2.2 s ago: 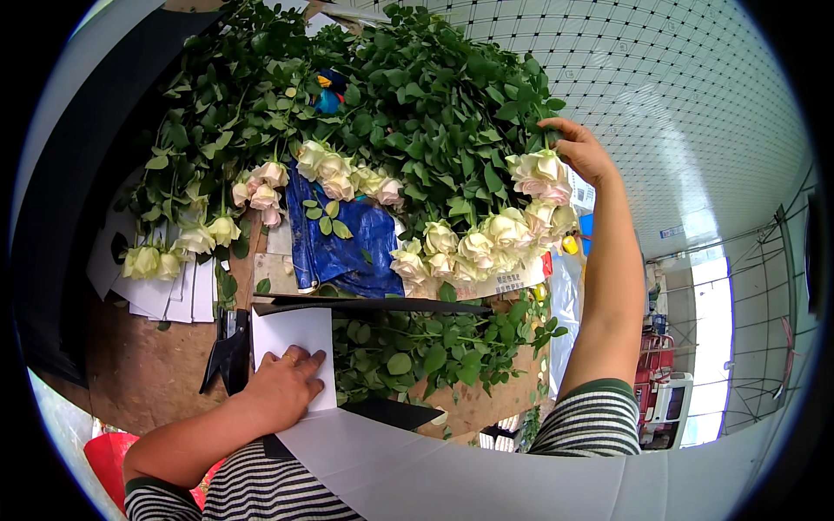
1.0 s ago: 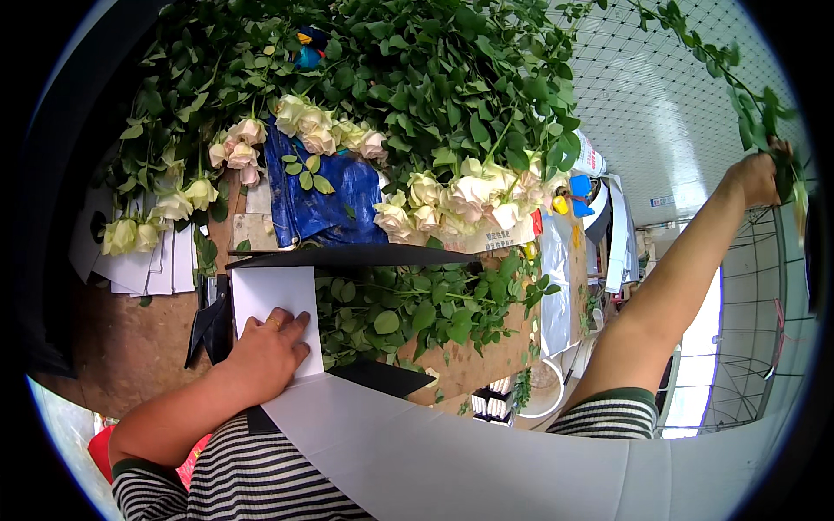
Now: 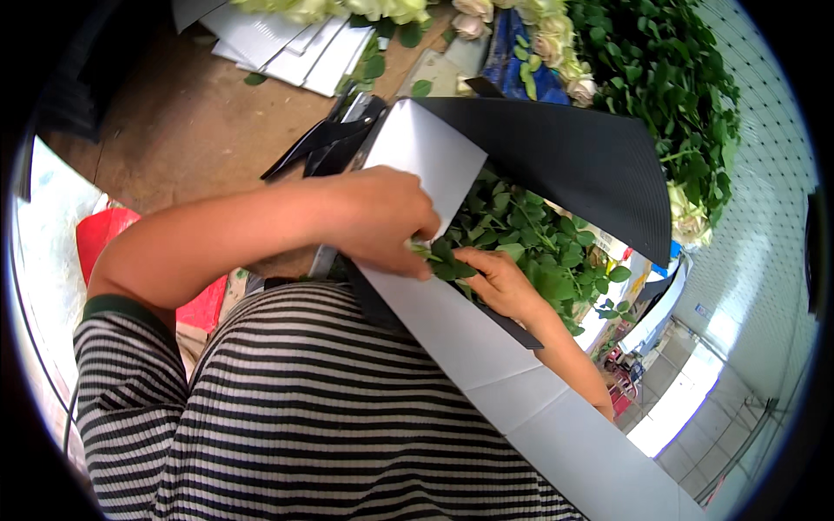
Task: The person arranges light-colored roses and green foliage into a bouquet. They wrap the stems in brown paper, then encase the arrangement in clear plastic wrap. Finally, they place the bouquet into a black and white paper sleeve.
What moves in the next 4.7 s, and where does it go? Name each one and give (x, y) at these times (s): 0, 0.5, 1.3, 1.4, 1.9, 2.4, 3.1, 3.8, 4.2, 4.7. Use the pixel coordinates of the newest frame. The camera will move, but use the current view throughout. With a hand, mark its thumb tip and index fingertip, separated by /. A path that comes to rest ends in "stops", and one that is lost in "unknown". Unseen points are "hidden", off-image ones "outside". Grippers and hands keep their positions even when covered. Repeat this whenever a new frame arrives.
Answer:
cream rose: (420, 250) (397, 249) (394, 246) (391, 247) (389, 247) (390, 246) (397, 248) (412, 250) (405, 246) (400, 242)
pale pink rose: hidden (617, 168) (617, 168) (633, 151) (794, 207) hidden (534, 275) (409, 229) (382, 226) (375, 222)
left hand: (419, 261)/(415, 235) (393, 267)/(402, 243) (387, 261)/(390, 239) (387, 264)/(389, 242) (385, 264)/(385, 244) (383, 259)/(385, 240) (392, 256)/(395, 242) (402, 257)/(428, 216) (392, 260)/(410, 220) (386, 257)/(402, 219)
right hand: (463, 273)/(447, 255) (677, 223)/(683, 206) (710, 195)/(719, 180) (676, 165)/(679, 146) (777, 184)/(780, 172) unknown

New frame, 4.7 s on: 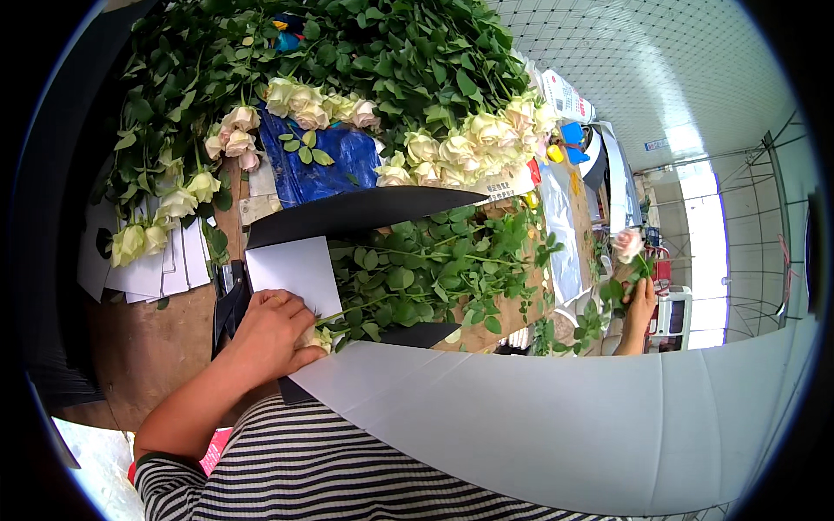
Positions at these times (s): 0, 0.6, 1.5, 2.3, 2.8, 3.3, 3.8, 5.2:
small pale pink rose: (628, 245) (548, 122) hidden hidden hidden hidden hidden hidden
cream-pink rose: hidden hidden (758, 194) (309, 285) (306, 297) (306, 311) (308, 314) (304, 304)
left hand: (319, 355)/(308, 324) (321, 356)/(309, 324) (314, 353)/(308, 314) (313, 359)/(315, 320) (312, 361)/(311, 321) (320, 354)/(305, 297) stops
right hand: (641, 278)/(637, 270) (551, 91)/(546, 75) (701, 130)/(697, 95) (337, 294)/(329, 282) (335, 295)/(325, 288) (370, 310)/(343, 294) (508, 83)/(501, 63) (716, 43)/(721, 40)

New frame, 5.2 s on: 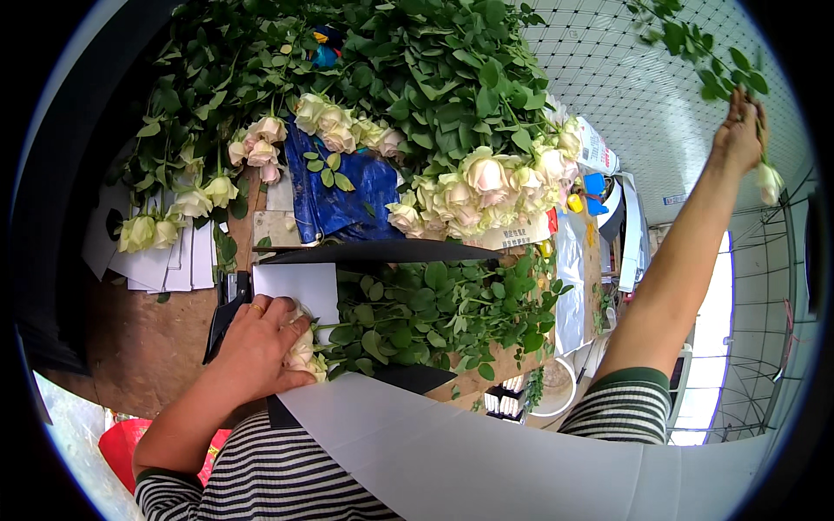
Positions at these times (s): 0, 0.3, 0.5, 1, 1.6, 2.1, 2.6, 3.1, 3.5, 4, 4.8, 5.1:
long white cardboard strip: (417, 449) (417, 449) (417, 449) (417, 449) (417, 449) (417, 449) (417, 449) (417, 449) (417, 449) (417, 449) (400, 442) (379, 288)
pale pink rosebud: (769, 182) (773, 256) (367, 302) (316, 303) (294, 303) (290, 305) (290, 306) (292, 303) (292, 300) hidden hidden hidden
pink and cream rose: hidden hidden hidden hidden (386, 196) (400, 197) (407, 72) (724, 82) (344, 284) (313, 271) (303, 279) hidden
left hand: (305, 376)/(305, 320) (305, 381)/(303, 322) (311, 382)/(305, 322) (318, 364)/(310, 314) (317, 381)/(308, 322) (312, 380)/(304, 325) (311, 378)/(304, 325) (311, 374)/(303, 325) (316, 374)/(301, 337) (316, 369)/(299, 334) (322, 363)/(296, 323) (259, 265)/(277, 276)
right hand: (749, 103)/(753, 99) (741, 190)/(743, 168) (426, 300)/(405, 288) (374, 302)/(346, 296) (375, 93)/(360, 92) (400, 145)/(385, 138) (412, 64)/(407, 46) (714, 80)/(712, 62) (402, 298)/(380, 285) (367, 273)/(345, 263) (573, 448)/(557, 449) (396, 285)/(386, 270)

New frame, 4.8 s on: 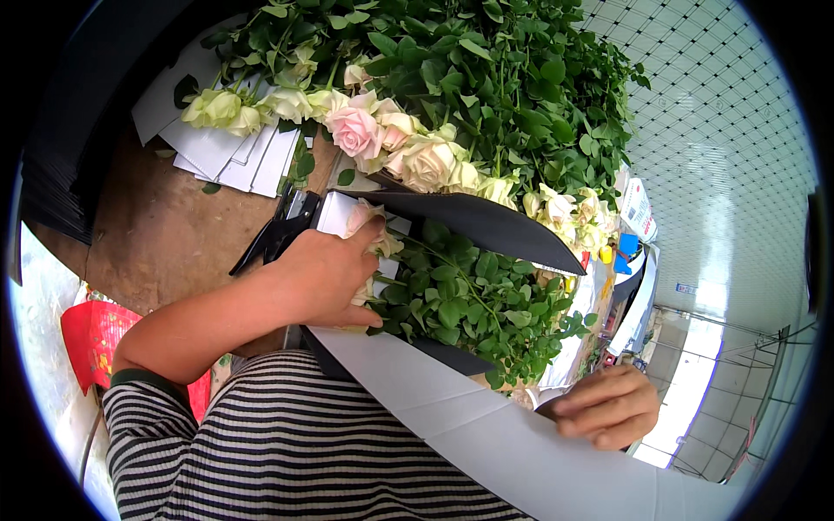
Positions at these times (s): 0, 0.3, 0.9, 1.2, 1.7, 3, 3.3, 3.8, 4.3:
long white cardboard strip: (450, 414) (504, 256) (489, 225) (503, 244) (522, 199) (484, 185) stops
cream rose: hidden hidden hidden (492, 195) (783, 363) (354, 313) (353, 316) (355, 317) (354, 323)
cream rosebud: hidden hidden hidden hidden hidden hidden hidden (675, 375) (379, 231)
left hand: (367, 314)/(352, 266) (352, 193)/(358, 211) (383, 326)/(388, 268) (387, 325)/(404, 267) (414, 269)/(421, 212) (354, 338)/(354, 309) (348, 339)/(354, 310) (354, 336)/(351, 304) (350, 332)/(358, 307)
right hand: (600, 449)/(597, 444) (487, 262)/(484, 246) (596, 231)/(592, 205) (517, 146)/(497, 130) (796, 283)/(798, 275) (587, 217)/(583, 213) (558, 183)/(559, 166) (675, 331)/(679, 313) (502, 336)/(499, 308)

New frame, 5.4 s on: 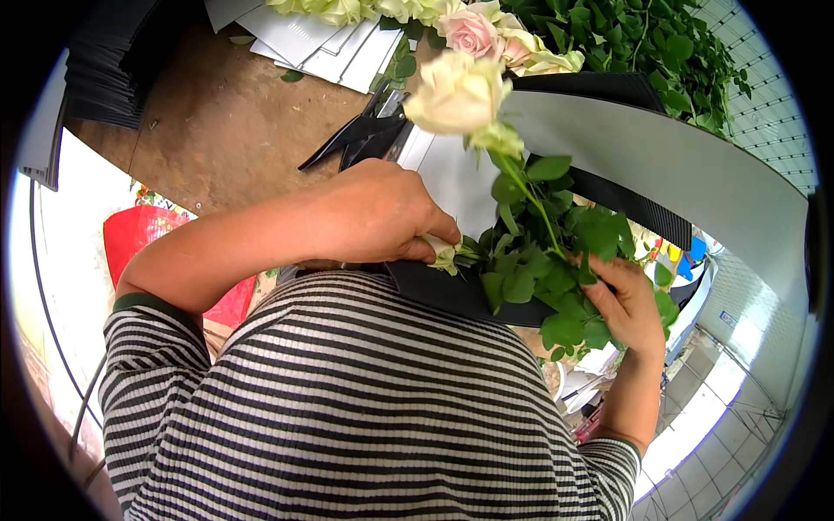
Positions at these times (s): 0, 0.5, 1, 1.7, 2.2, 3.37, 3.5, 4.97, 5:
cream rose: (442, 253) (442, 249) (432, 245) (450, 246) (449, 241) (450, 248) (449, 246) (455, 236) (454, 239)
cream rosebud: (457, 94) (473, 182) (462, 208) hidden hidden hidden hidden hidden hidden
cream-pink rose: hidden hidden hidden (617, 164) hidden (477, 191) (469, 178) (468, 196) (470, 200)
left hand: (425, 257)/(446, 237) (423, 252)/(447, 235) (440, 223)/(485, 180) (434, 268)/(452, 226) (435, 269)/(458, 224) (438, 259)/(466, 210) (426, 256)/(443, 212) (432, 258)/(482, 189) (433, 258)/(483, 189)
right hand: (587, 282)/(575, 258) (550, 233)/(557, 203) (480, 243)/(475, 225) (785, 291)/(779, 304) (793, 142)/(788, 127) (550, 228)/(534, 195) (547, 227)/(539, 198) unknown

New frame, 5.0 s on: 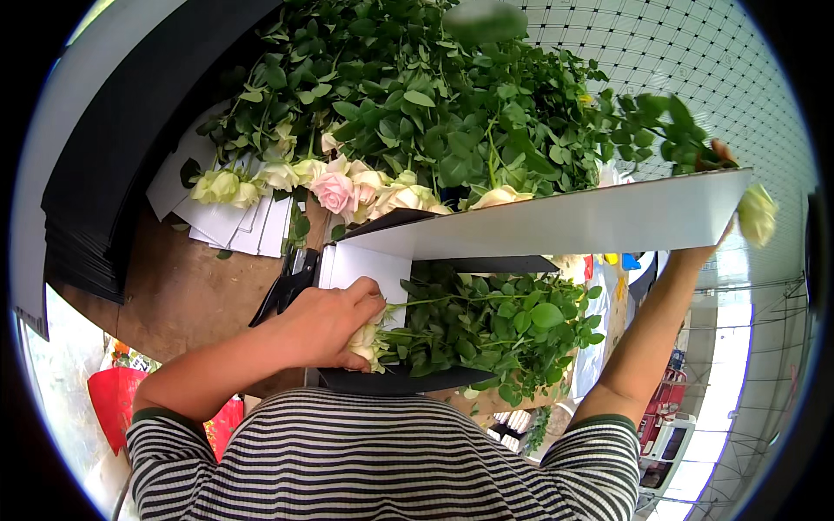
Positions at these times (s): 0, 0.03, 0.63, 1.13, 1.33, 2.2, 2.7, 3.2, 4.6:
long white cardboard strip: (508, 229) (508, 229) (508, 229) (508, 229) (508, 229) (508, 229) (508, 229) (508, 229) (383, 358)
cream-pink rose: (379, 313) (381, 315) (367, 300) hidden hidden hidden hidden hidden hidden
cream rose: (756, 215) (782, 245) (384, 271) (372, 282) (361, 283) (365, 282) (361, 280) hidden hidden
pink and cream rose: (502, 199) (502, 199) (502, 199) (502, 199) (502, 199) (788, 163) (445, 282) (376, 262) hidden
left hand: (363, 367)/(380, 306) (363, 367)/(381, 305) (363, 371)/(377, 306) (366, 369)/(380, 309) (368, 367)/(375, 311) (371, 367)/(381, 309) (364, 362)/(377, 305) (368, 366)/(378, 308) (358, 318)/(372, 299)
right hand: (721, 181)/(724, 159) (752, 193)/(753, 173) (428, 283)/(410, 267) (421, 299)/(406, 285) (563, 302)/(544, 279) (700, 148)/(713, 135) (547, 303)/(532, 278) (445, 274)/(428, 259) (425, 384)/(397, 367)

